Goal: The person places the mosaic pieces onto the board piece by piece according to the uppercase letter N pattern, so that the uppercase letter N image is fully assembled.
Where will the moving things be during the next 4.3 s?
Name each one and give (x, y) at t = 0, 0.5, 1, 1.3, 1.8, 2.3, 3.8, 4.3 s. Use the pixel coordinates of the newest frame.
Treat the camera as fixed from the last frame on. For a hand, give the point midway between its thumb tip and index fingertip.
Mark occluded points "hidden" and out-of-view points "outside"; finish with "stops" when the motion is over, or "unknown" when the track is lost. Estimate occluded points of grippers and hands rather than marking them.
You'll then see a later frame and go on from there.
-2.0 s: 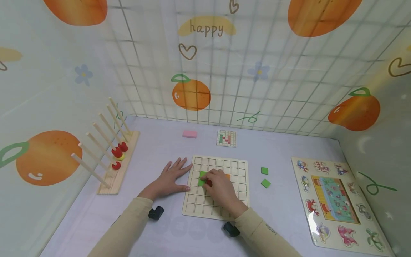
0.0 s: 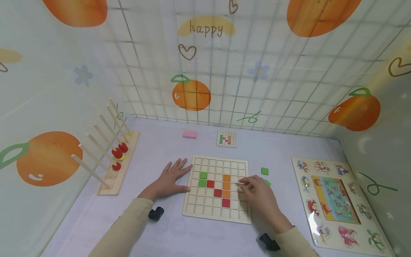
green square mosaic tile: (268, 183) (266, 184) (264, 184) (258, 187) (256, 188) (255, 188) (222, 188) (209, 189)
right hand: (239, 185) (259, 182) (262, 183) (257, 186) (255, 188) (254, 187) (221, 188) (209, 188)

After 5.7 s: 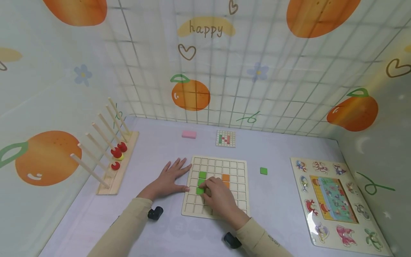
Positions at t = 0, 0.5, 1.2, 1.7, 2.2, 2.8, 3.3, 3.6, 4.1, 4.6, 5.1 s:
green square mosaic tile: (263, 171) (263, 171) (263, 171) (263, 171) (263, 171) (264, 171) (261, 173) (258, 179) (256, 186) (254, 185) (251, 183)
right hand: (200, 191) (200, 191) (208, 190) (226, 190) (249, 182) (263, 171) (261, 173) (257, 179) (255, 186) (254, 185) (251, 182)

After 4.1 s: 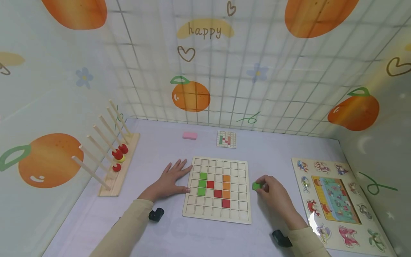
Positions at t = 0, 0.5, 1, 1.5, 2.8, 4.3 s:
green square mosaic tile: (256, 186) (255, 186) (252, 184) (244, 188) (212, 199) hidden
right hand: (256, 187) (255, 185) (251, 183) (243, 187) (212, 197) unknown

